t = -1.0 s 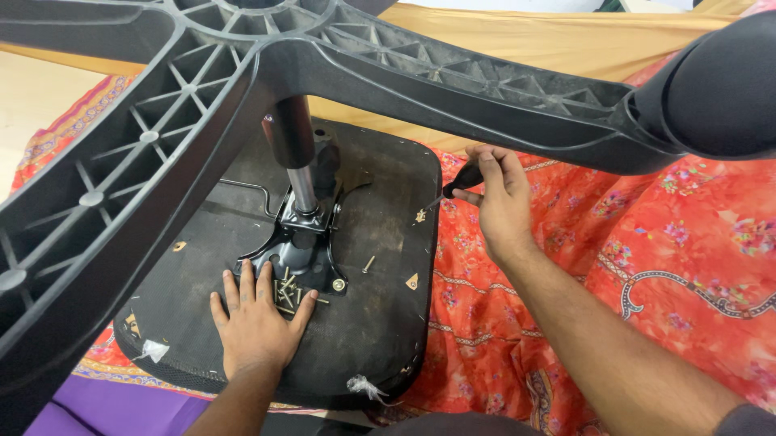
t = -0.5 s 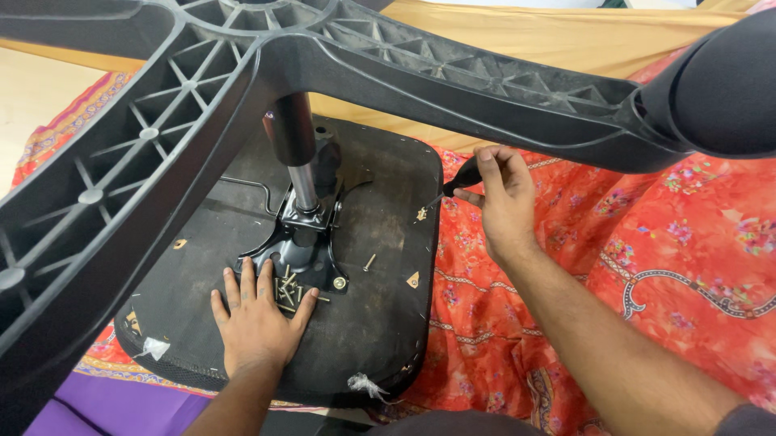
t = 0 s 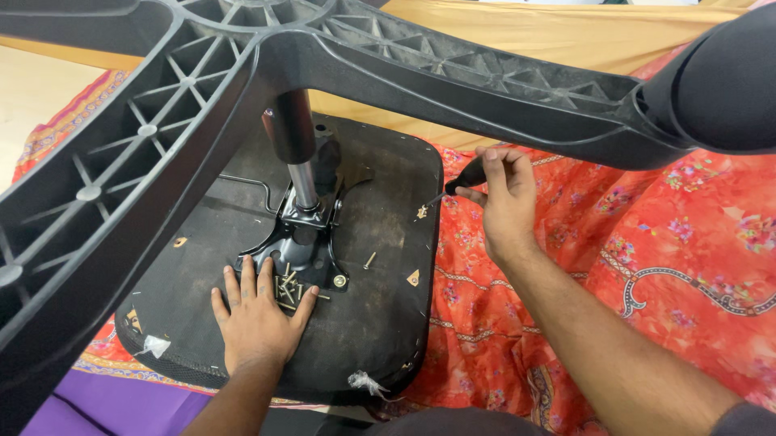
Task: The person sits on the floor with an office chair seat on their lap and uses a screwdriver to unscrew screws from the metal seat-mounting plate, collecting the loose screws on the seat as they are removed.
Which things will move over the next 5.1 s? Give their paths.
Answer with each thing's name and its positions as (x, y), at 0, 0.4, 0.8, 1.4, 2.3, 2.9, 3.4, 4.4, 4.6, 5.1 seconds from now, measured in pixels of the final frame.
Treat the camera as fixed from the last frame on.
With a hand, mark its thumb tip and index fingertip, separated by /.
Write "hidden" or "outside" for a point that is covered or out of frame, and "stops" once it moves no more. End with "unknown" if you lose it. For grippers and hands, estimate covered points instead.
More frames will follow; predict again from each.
right hand: (493, 152)/(487, 155) (501, 154)/(489, 145) (489, 153)/(482, 147) (496, 154)/(482, 147) (501, 149)/(485, 146) (497, 145)/(484, 141) (498, 144)/(478, 137) (487, 148)/(481, 141) stops

